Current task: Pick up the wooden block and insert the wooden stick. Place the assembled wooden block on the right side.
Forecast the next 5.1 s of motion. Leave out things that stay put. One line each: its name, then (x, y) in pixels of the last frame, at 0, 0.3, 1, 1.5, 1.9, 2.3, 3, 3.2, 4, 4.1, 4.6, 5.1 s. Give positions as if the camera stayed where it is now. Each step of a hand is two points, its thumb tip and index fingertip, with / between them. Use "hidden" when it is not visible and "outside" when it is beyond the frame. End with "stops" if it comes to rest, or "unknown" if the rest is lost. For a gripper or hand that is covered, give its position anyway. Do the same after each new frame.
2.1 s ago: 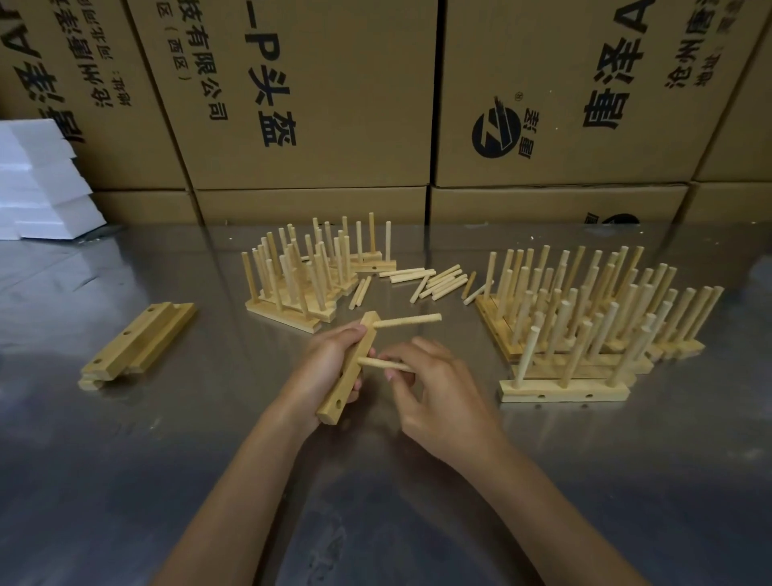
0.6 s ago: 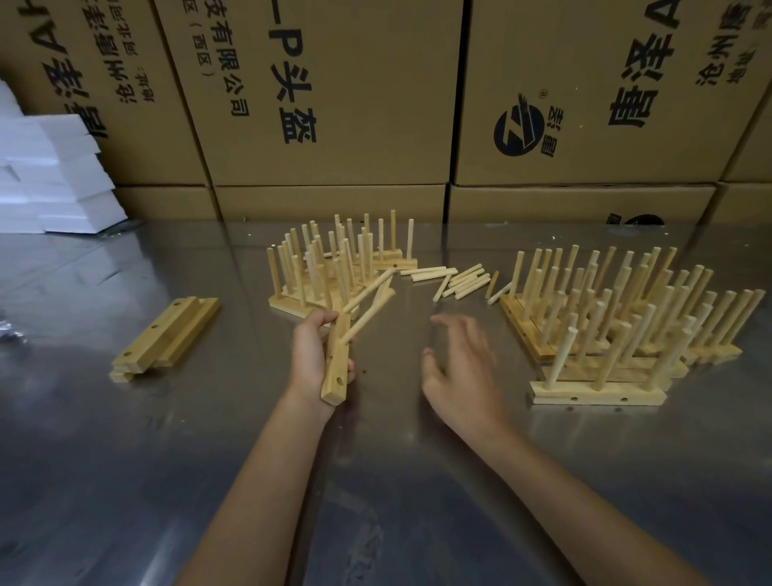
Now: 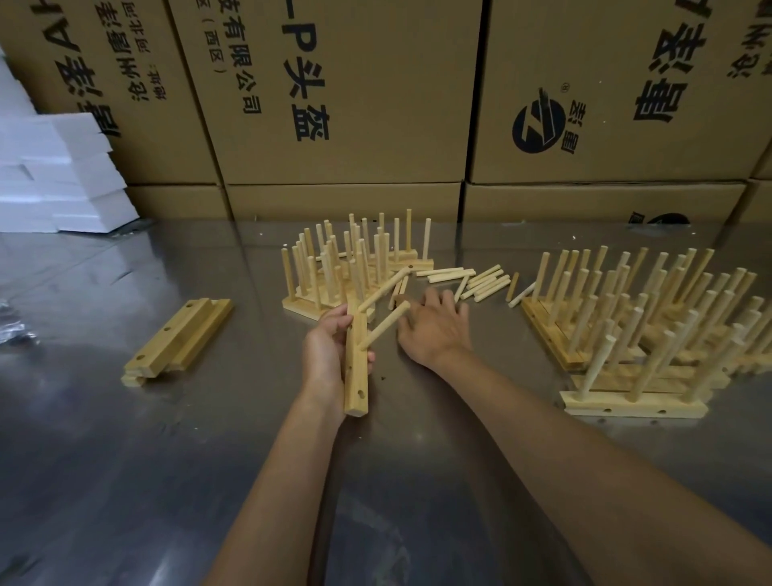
wooden block with holes: (356, 362) (356, 366) (362, 359) (384, 358) (381, 358) (374, 359) (377, 365) (383, 368) (320, 321) stops
wooden block with holes: (201, 333) (201, 333) (201, 333) (201, 333) (201, 333) (201, 333) (201, 333) (201, 333) (201, 333) (201, 333) (205, 339) (254, 352)
wooden stick: (384, 290) (381, 294) (387, 295) (420, 294) (418, 297) (399, 291) (400, 290) (403, 289) (286, 283) stops
wooden stick: (386, 325) (387, 330) (395, 321) (426, 330) (429, 333) (416, 325) (418, 332) (423, 333) (316, 291) stops
wooden stick: (403, 290) (415, 310) (469, 358) (448, 384) (448, 390) (449, 376) (452, 390) (449, 388) (350, 300) stops
left hand: (348, 321)/(359, 305) (344, 319)/(353, 306) (354, 315)/(356, 311) (373, 309)/(378, 301) (369, 306)/(373, 295) (355, 311)/(359, 304) (351, 312)/(364, 304) (354, 311)/(364, 305) (277, 335)/(248, 311) (264, 335)/(234, 309) (254, 348)/(225, 350) (266, 342)/(233, 343)
right hand: (402, 311)/(399, 294) (423, 321)/(421, 314) (442, 371)/(444, 366) (420, 396)/(421, 393) (413, 394)/(421, 405) (398, 387)/(399, 404) (395, 404)/(403, 414) (395, 405)/(406, 412) (350, 332)/(353, 328) (352, 328)/(355, 326) (390, 314)/(387, 308) (428, 310)/(443, 300)

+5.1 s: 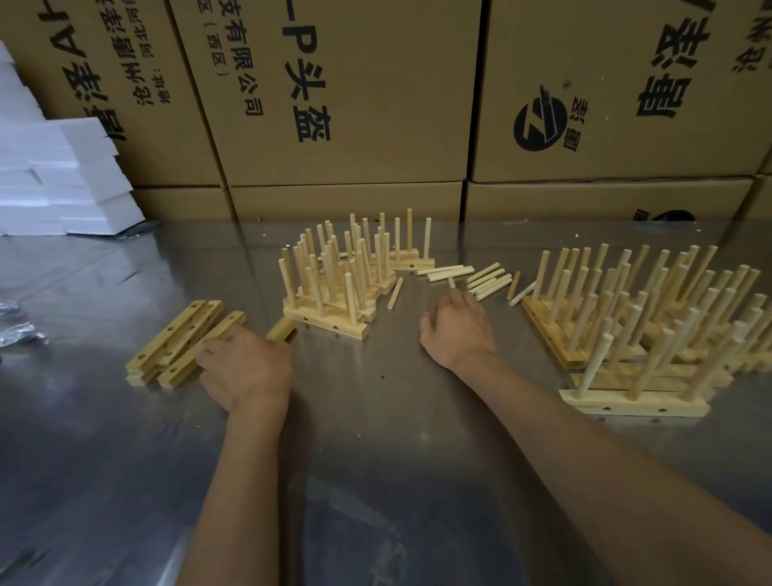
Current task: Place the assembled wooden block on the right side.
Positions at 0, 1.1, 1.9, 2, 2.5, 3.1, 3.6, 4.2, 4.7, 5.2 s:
wooden block with holes: (256, 352) (412, 375) (420, 381) (425, 380) (416, 390) (406, 386) (368, 347) (370, 346) (373, 350) (404, 360)
wooden stick: (455, 294) (484, 354) (489, 351) (490, 350) (486, 369) (478, 365) (402, 284) (404, 281) (412, 287) (457, 305)
wooden stick: (394, 292) (394, 292) (394, 292) (394, 292) (394, 292) (394, 292) (408, 301) (427, 314) (460, 371) (439, 354)
left hand: (267, 342)/(235, 343) (422, 341)/(441, 328) (447, 343)/(470, 321) (451, 343)/(472, 318) (447, 353)/(469, 338) (432, 351)/(447, 341) (383, 322)/(392, 329) (381, 320)/(394, 328) (385, 324)/(394, 332) (414, 323)/(435, 326)
right hand: (428, 309)/(443, 299) (482, 358)/(475, 359) (492, 353)/(478, 348) (490, 349)/(479, 356) (470, 365)/(475, 379) (480, 325)/(470, 342) (404, 320)/(399, 287) (410, 333)/(404, 330) (449, 367)/(443, 362) (452, 364)/(430, 348)

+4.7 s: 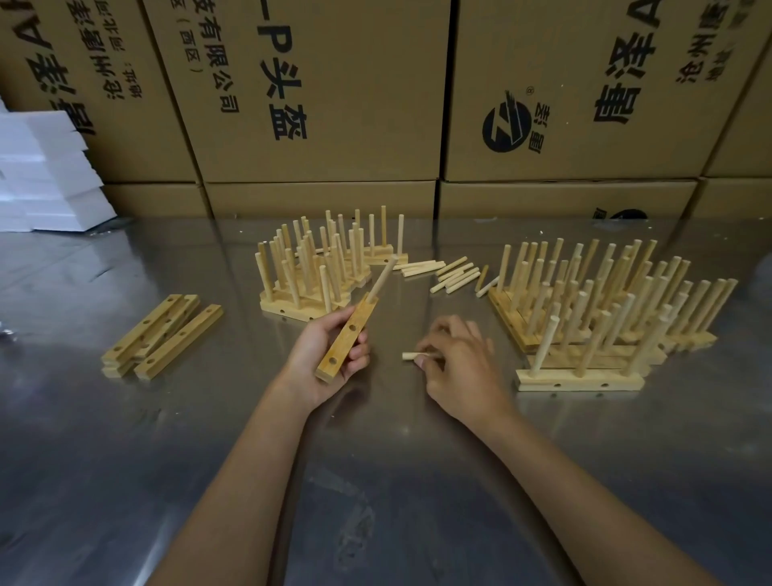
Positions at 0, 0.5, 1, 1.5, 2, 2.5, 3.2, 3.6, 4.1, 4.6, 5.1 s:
wooden block with holes: (346, 337) (375, 346) (382, 353) (375, 343) (362, 336) (363, 335) (362, 337) (359, 335) (361, 334) (363, 344) (360, 342)
wooden stick: (382, 278) (424, 294) (408, 291) (392, 288) (379, 269) (382, 269) (377, 270) (366, 266) stops
wooden stick: (428, 356) (410, 338) (409, 341) (403, 308) (372, 292) (373, 293) (368, 293) (359, 290) (359, 291) (360, 296) (365, 297)
wooden stick: (462, 282) (462, 282) (462, 282) (462, 282) (462, 282) (453, 296) (423, 363) (424, 367) (406, 335) (373, 332) (367, 340)
left hand: (358, 313)/(366, 320) (384, 311)/(404, 314) (389, 318)/(408, 318) (370, 308)/(386, 299) (356, 309)/(369, 308) (359, 308)/(373, 308) (364, 307)/(374, 312) (357, 307)/(367, 312) (352, 307)/(364, 310) (357, 306)/(369, 306) (345, 296)/(352, 304)
right hand: (418, 353)/(413, 348) (418, 347)/(398, 333) (413, 339)/(389, 333) (422, 311)/(412, 275) (426, 302)/(447, 280) (438, 310)/(439, 302) (427, 349)/(416, 337) (431, 356)/(426, 358) (408, 335)/(403, 327) (366, 326)/(374, 332) (368, 337)/(371, 343)

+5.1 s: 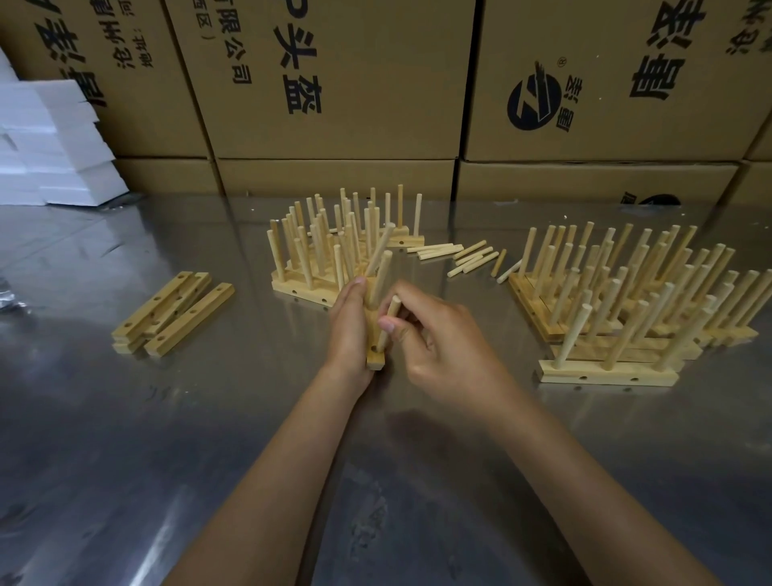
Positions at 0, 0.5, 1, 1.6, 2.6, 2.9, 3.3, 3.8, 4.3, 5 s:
wooden block with holes: (374, 326) (373, 328) (375, 330) (387, 335) (406, 353) (399, 350) (404, 352) (405, 349) (399, 343) (367, 314)
wooden stick: (379, 251) (378, 249) (376, 250) (396, 262) (428, 284) (418, 276) (440, 276) (445, 275) (431, 266) (325, 260)
wooden stick: (381, 279) (377, 281) (375, 281) (379, 288) (442, 335) (440, 319) (434, 307) (433, 301) (424, 289) (366, 278)
wooden stick: (387, 324) (387, 328) (392, 327) (376, 325) (381, 335) (385, 333) (403, 343) (409, 345) (402, 333) (412, 303)
left hand: (360, 278)/(366, 286) (362, 280)/(374, 288) (365, 284)/(376, 282) (392, 294)/(402, 311) (424, 317)/(432, 338) (414, 315)/(432, 332) (417, 320)/(444, 332) (414, 322)/(446, 327) (412, 309)/(434, 317) (318, 294)/(328, 296)
right hand: (386, 321)/(389, 327) (380, 323)/(390, 332) (380, 317)/(402, 335) (446, 285)/(428, 281) (450, 307)/(445, 283) (416, 323)/(407, 321) (416, 311)/(412, 320) (415, 308)/(408, 316) (413, 305)/(415, 294) (399, 341)/(407, 345)

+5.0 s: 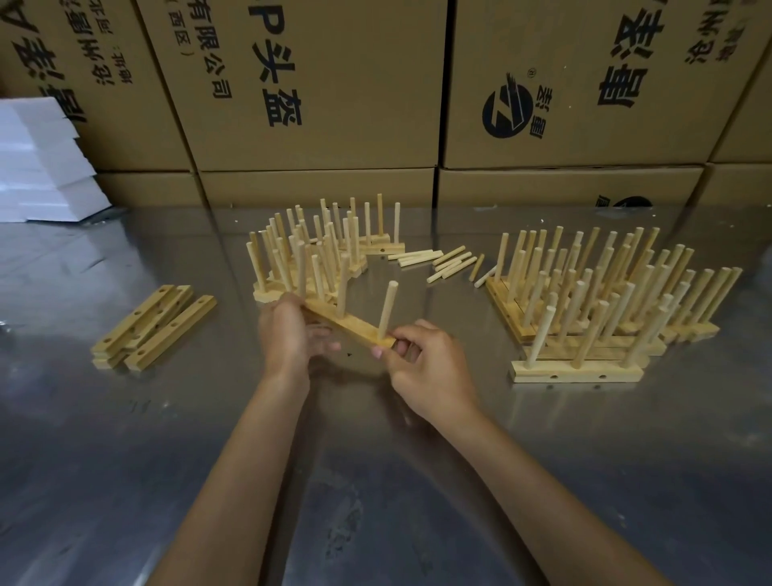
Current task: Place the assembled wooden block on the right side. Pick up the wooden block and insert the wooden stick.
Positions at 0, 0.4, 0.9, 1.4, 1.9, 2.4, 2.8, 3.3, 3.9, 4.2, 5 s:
wooden block with holes: (293, 300) (293, 300) (305, 288) (311, 276) stops
wooden block with holes: (345, 321) (292, 328) (306, 299) (308, 287) stops
wooden block with holes: (171, 332) (171, 332) (171, 332) (171, 332) (217, 345) (329, 338) (341, 334) (340, 337) (353, 349) (356, 351) (367, 358)
wooden stick: (302, 271) (247, 290) (262, 259) (274, 252) stops
wooden stick: (343, 286) (283, 295) (294, 266) (304, 256) stops
wooden stick: (387, 309) (323, 302) (328, 275) (336, 261) stops
wooden stick: (460, 267) (460, 267) (460, 267) (460, 267) (460, 267) (460, 267) (458, 267) (428, 305) (411, 323) (414, 323) (418, 332)
left hand: (297, 304)/(308, 305) (252, 327)/(239, 315) (295, 319)/(267, 286) (276, 314)/(270, 283) (254, 323)/(227, 330) (343, 318)/(328, 310) (364, 312)/(368, 303) (351, 286)/(371, 300) (372, 297)/(383, 321) (378, 299)/(397, 311) (395, 309)/(411, 299)
right hand: (376, 348)/(384, 351) (325, 332)/(329, 340) (329, 302)/(345, 306) (335, 287)/(350, 290) (355, 294)/(361, 289) (418, 305)/(440, 279) (418, 289)/(432, 273) (428, 313)/(431, 300) (426, 341)/(420, 329) (418, 329)/(408, 320) (421, 321)/(410, 336)

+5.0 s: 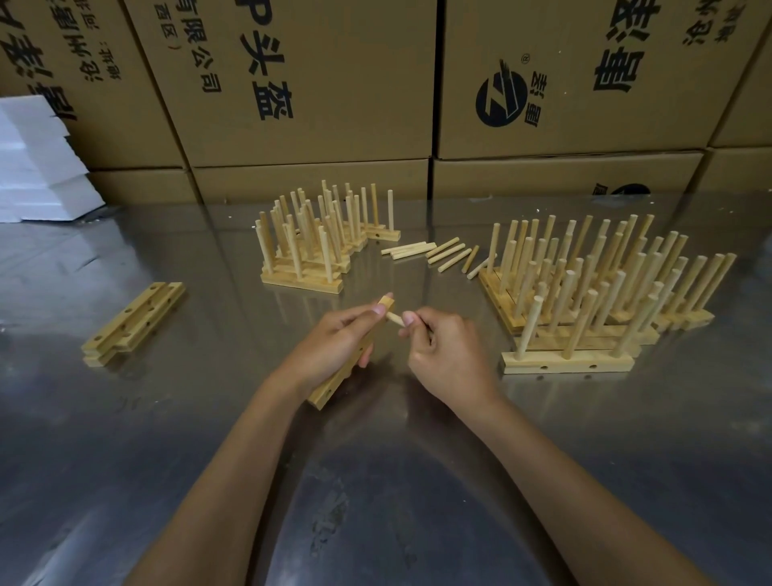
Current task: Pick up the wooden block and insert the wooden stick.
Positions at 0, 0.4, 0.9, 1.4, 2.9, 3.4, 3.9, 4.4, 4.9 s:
wooden block with holes: (351, 352) (351, 355) (357, 349) (319, 325) (367, 328) (373, 337) (374, 334) (333, 315) (330, 307)
wooden stick: (408, 325) (411, 325) (414, 320) (350, 260) (420, 283) (426, 295) (426, 292) (358, 256) (359, 248)
wooden stick: (454, 260) (454, 260) (454, 260) (451, 258) (405, 327) (410, 334) (411, 330) (363, 279) (363, 276)
left hand: (382, 302)/(400, 291) (381, 303)/(404, 316) (387, 312)/(402, 295) (332, 287)/(340, 299) (373, 296)/(389, 287) (378, 305)/(394, 295) (380, 301)/(394, 292) (333, 285)/(342, 283) (332, 278)/(346, 277)
right hand: (409, 314)/(399, 329) (401, 320)/(408, 328) (408, 305)/(406, 323) (421, 292)/(442, 261) (412, 331)/(395, 318) (414, 333)/(395, 329) (407, 334)/(396, 318) (423, 335)/(432, 306) (396, 274)/(395, 249)

